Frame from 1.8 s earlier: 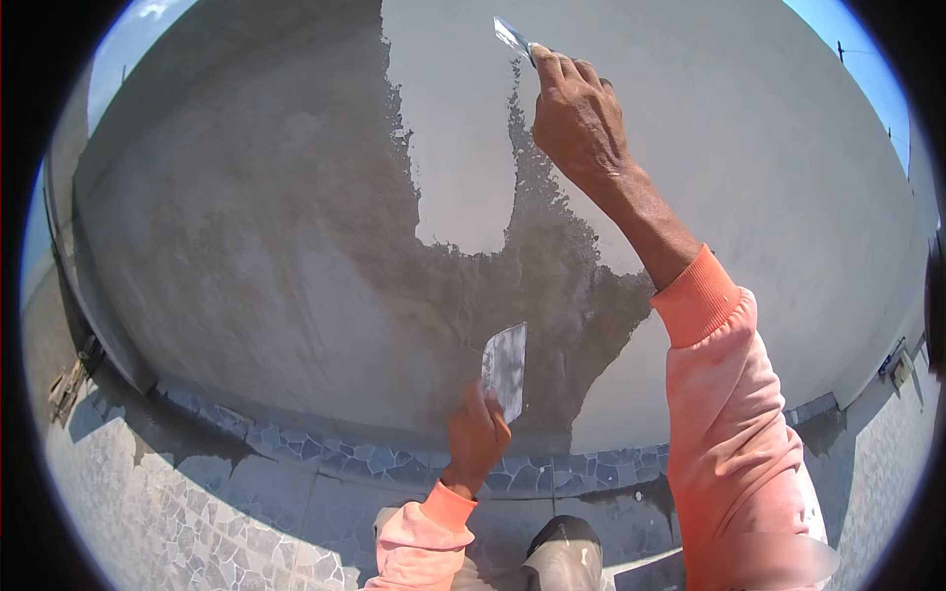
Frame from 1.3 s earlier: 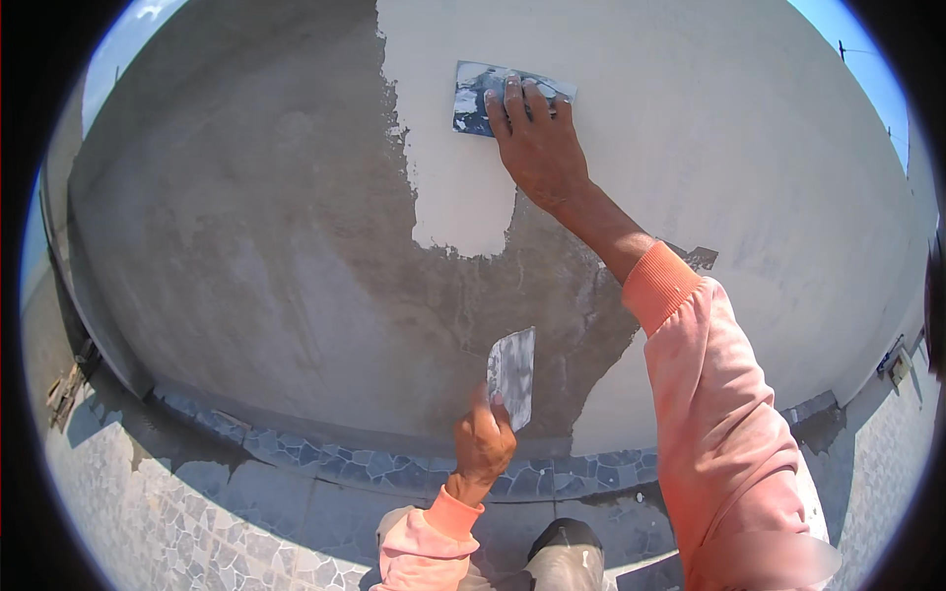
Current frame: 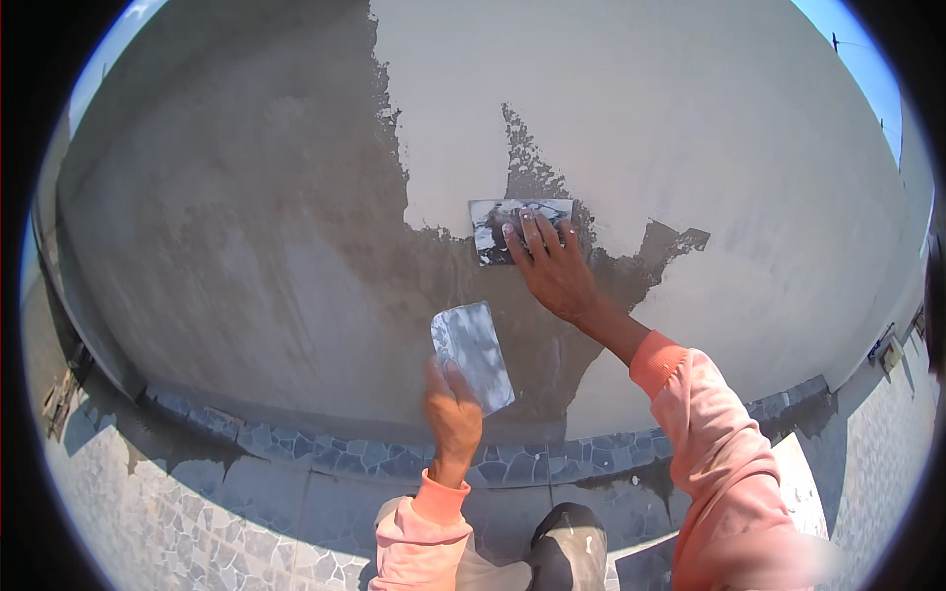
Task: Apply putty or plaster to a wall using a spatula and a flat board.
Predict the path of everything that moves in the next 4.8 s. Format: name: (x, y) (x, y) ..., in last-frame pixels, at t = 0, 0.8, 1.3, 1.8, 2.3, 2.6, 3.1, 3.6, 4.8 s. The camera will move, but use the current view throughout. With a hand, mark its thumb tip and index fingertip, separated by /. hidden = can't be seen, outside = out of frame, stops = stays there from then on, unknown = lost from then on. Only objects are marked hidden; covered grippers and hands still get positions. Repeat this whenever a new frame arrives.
dark rectangular metal putty blade: (520, 230) (564, 447) (733, 498) (781, 512) (785, 518) (789, 519) (778, 517) (786, 520) (780, 573)
silver metal putty blade with rounded corner: (471, 358) (548, 396) (551, 425) (607, 429) (648, 459) (658, 476) (659, 474) (663, 475) (662, 486)
left hand: (453, 364)/(452, 357) (524, 406)/(530, 398) (538, 416)/(541, 408) (599, 419)/(603, 418) (644, 441)/(648, 447) (653, 455)/(655, 460) (659, 457)/(659, 463) (662, 456)/(663, 462) (661, 467)/(660, 466)
right hand: (533, 255)/(518, 225) (596, 458)/(578, 438) (739, 511)/(736, 502) (784, 533)/(791, 516) (787, 537)/(792, 519) (779, 539)/(785, 518) (782, 539)/(782, 522) (784, 537)/(784, 526) (792, 560)/(791, 563)

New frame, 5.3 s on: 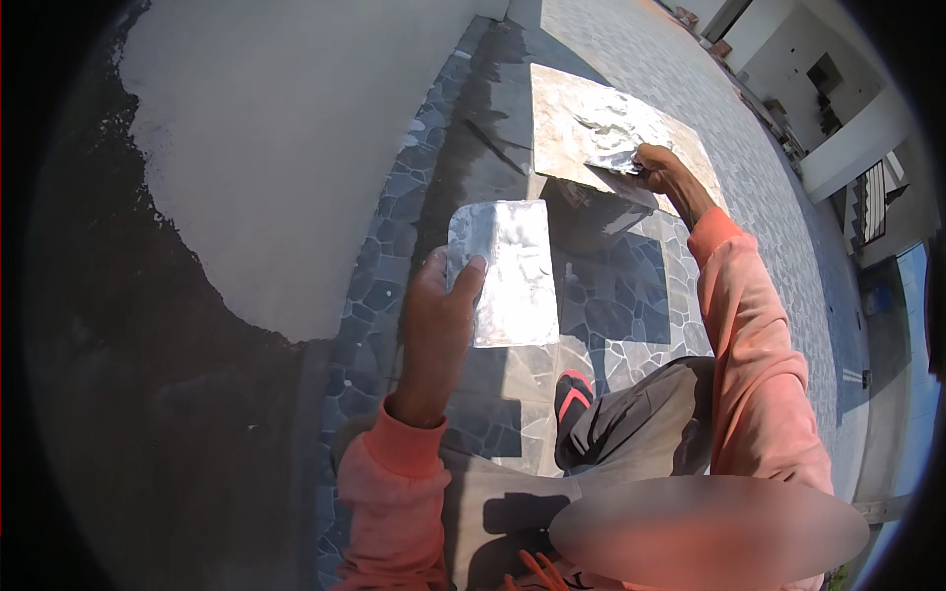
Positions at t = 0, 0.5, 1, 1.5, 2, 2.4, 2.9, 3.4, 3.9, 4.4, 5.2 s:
dark rectangular metal putty blade: (618, 164) (599, 133) (605, 134) (631, 138) (619, 113) (585, 160) (494, 237) (514, 208) (546, 201) (510, 252) (518, 214)
silver metal putty blade with rounded corner: (503, 273) (483, 275) (479, 271) (482, 260) (475, 241) (469, 235) (432, 254) (441, 252) (380, 238) (440, 227) (466, 230)
left hand: (473, 261)/(472, 259) (462, 267)/(443, 254) (450, 260)/(457, 259) (456, 254)/(446, 243) (440, 241)/(454, 234) (420, 245)/(439, 232) (397, 258)/(415, 239) (391, 258)/(411, 244) (342, 263)/(343, 243) (430, 279)/(397, 244) (456, 296)/(455, 256)
right hand: (631, 152)/(626, 150) (606, 129)/(605, 120) (621, 134)/(618, 130) (640, 137)/(635, 133) (643, 123)/(635, 116) (605, 194)/(600, 160) (525, 256)/(505, 233) (545, 229)/(519, 209) (569, 221)/(558, 209) (539, 245)/(527, 246) (549, 208)/(527, 201)

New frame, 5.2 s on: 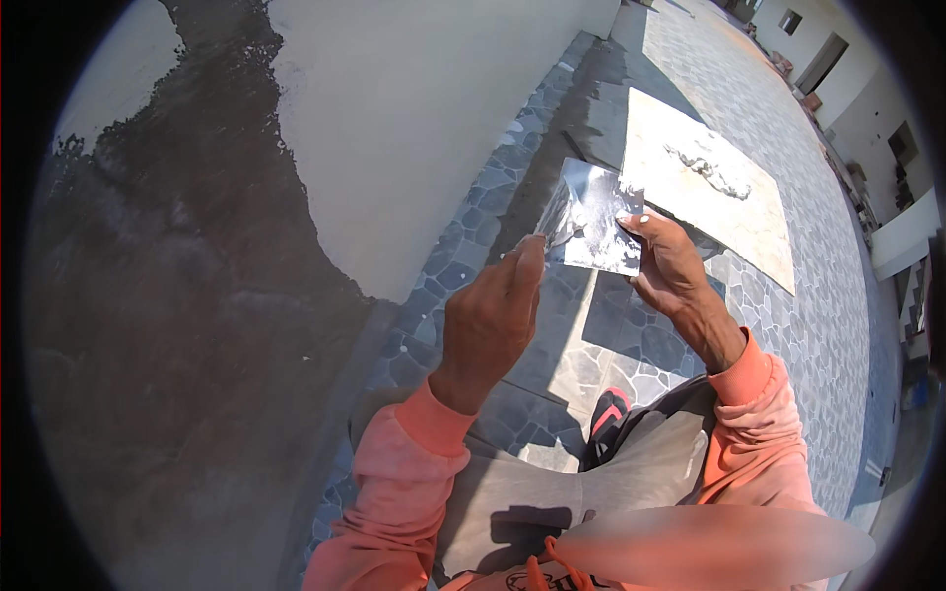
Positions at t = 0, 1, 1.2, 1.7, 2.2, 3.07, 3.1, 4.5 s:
dark rectangular metal putty blade: (597, 219) (422, 316) (430, 326) (420, 328) (418, 324) (394, 318) (391, 317) (414, 337)
silver metal putty blade with rounded corner: (551, 219) (449, 295) (523, 290) (537, 270) (549, 280) (547, 274) (548, 272) (525, 275)
left hand: (531, 276)/(538, 238) (447, 334)/(424, 303) (522, 346)/(506, 314) (548, 313)/(516, 285) (561, 331)/(530, 305) (557, 342)/(525, 301) (557, 342)/(526, 302) (539, 325)/(501, 297)
right hand: (625, 218)/(607, 209) (445, 312)/(439, 303) (440, 329)/(436, 321) (427, 328)/(427, 325) (422, 324)/(422, 323) (396, 308)/(392, 310) (394, 307)/(390, 309) (417, 333)/(416, 336)

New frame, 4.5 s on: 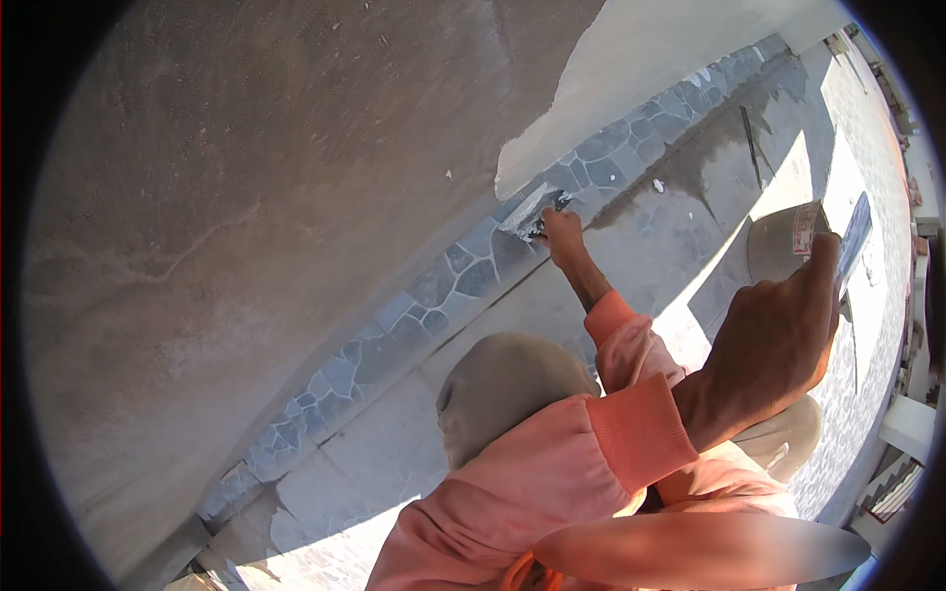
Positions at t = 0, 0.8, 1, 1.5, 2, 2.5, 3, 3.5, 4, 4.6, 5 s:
dark rectangular metal putty blade: (535, 211) (514, 193) (515, 180) (567, 166) (557, 194) (510, 191) (559, 184) (526, 186) (558, 142) (790, 66) hidden
silver metal putty blade with rounded corner: (851, 245) (848, 243) (853, 249) (853, 252) (841, 245) (812, 241) (855, 260) (823, 237) (848, 232) (799, 188) (761, 158)
left hand: (823, 295)/(821, 246) (819, 304)/(815, 237) (825, 308)/(820, 240) (826, 309)/(818, 237) (814, 305)/(810, 245) (810, 316)/(805, 249) (817, 321)/(813, 250) (795, 298)/(792, 239) (821, 275)/(820, 235) (773, 159)/(763, 146) (728, 160)/(721, 128)
right hand: (543, 209)/(537, 212) (523, 180)/(513, 181) (531, 166)/(519, 168) (590, 172)/(578, 162) (568, 197)/(564, 193) (538, 172)/(531, 169) (572, 185)/(562, 180) (540, 176)/(530, 177) (573, 125)/(557, 127) (812, 151)/(808, 120) unknown

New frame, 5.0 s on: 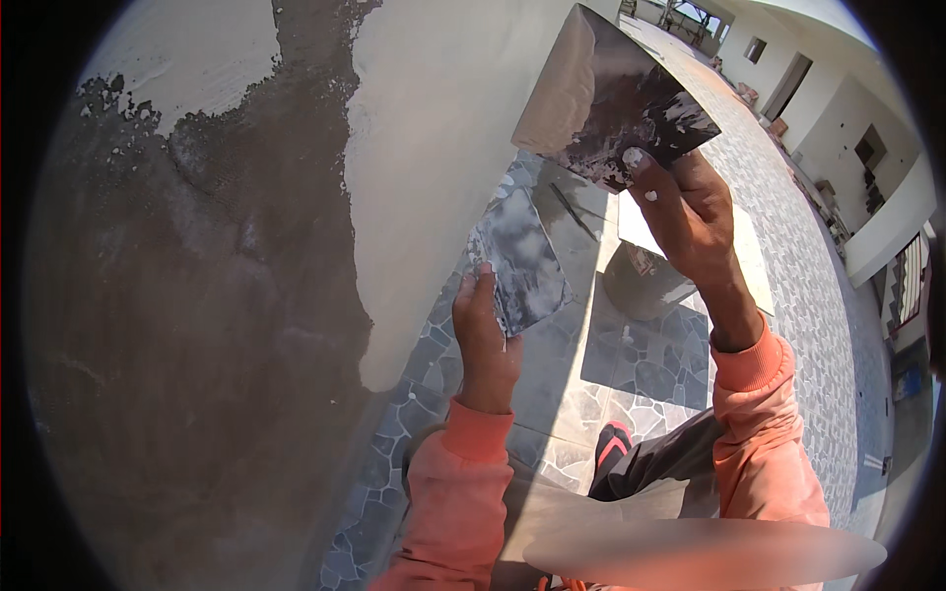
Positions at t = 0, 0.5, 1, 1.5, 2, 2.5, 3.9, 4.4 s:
dark rectangular metal putty blade: (616, 100) (580, 273) (674, 251) (637, 242) (620, 251) (492, 292) (504, 250) (512, 199)
silver metal putty blade with rounded corner: (520, 260) (529, 264) (555, 271) (598, 289) (583, 289) (475, 355) (456, 326) (477, 284)
beige marbled tile board with putty: (709, 236) (709, 236) (709, 236) (709, 236) (709, 236) (688, 224) (684, 265) (703, 270)
dark gray bucket: (646, 281) (646, 281) (646, 281) (646, 281) (646, 281) (648, 278) (657, 345) (647, 345)
left hand: (491, 285)/(485, 260) (511, 267)/(524, 263) (539, 308)/(529, 266) (581, 278)/(588, 271) (559, 283)/(570, 281) (451, 343)/(450, 338) (449, 358)/(408, 288) (416, 250)/(434, 265)
right hand: (637, 172)/(618, 139) (612, 302)/(585, 275) (685, 273)/(679, 257) (637, 272)/(628, 274) (694, 300)/(677, 299) (710, 278)/(696, 264) (727, 325)/(714, 311) (740, 331)/(717, 316)

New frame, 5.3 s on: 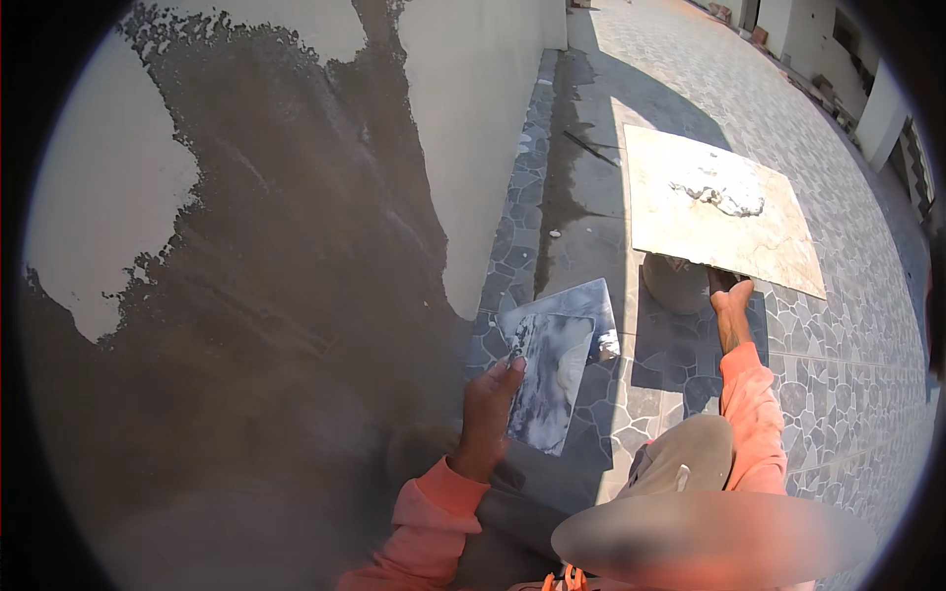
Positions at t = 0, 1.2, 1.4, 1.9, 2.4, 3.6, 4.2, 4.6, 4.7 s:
dark rectangular metal putty blade: (573, 307) (511, 286) (501, 284) (493, 294) (493, 301) (497, 296) (507, 282) (512, 293) (505, 295)
silver metal putty blade with rounded corner: (547, 378) (510, 366) (502, 367) (474, 353) (468, 353) (468, 346) (476, 336) (477, 345) (471, 349)
dark gray bucket: (683, 282) (698, 303) stops
left hand: (515, 362)/(529, 363) (481, 353)/(488, 376) (472, 349)/(486, 363) (446, 352)/(459, 340) (444, 355)/(455, 339) (444, 352)/(455, 335) (437, 348)/(449, 330) (446, 349)/(459, 333) (445, 351)/(458, 334)
right hand: (744, 264)/(735, 251) (588, 386)/(593, 377) (574, 388)/(576, 382) (623, 256)/(624, 258) (748, 170)/(740, 166) (742, 156)/(751, 162) (742, 148)/(756, 160) (740, 157)/(750, 160) (736, 160)/(747, 165)

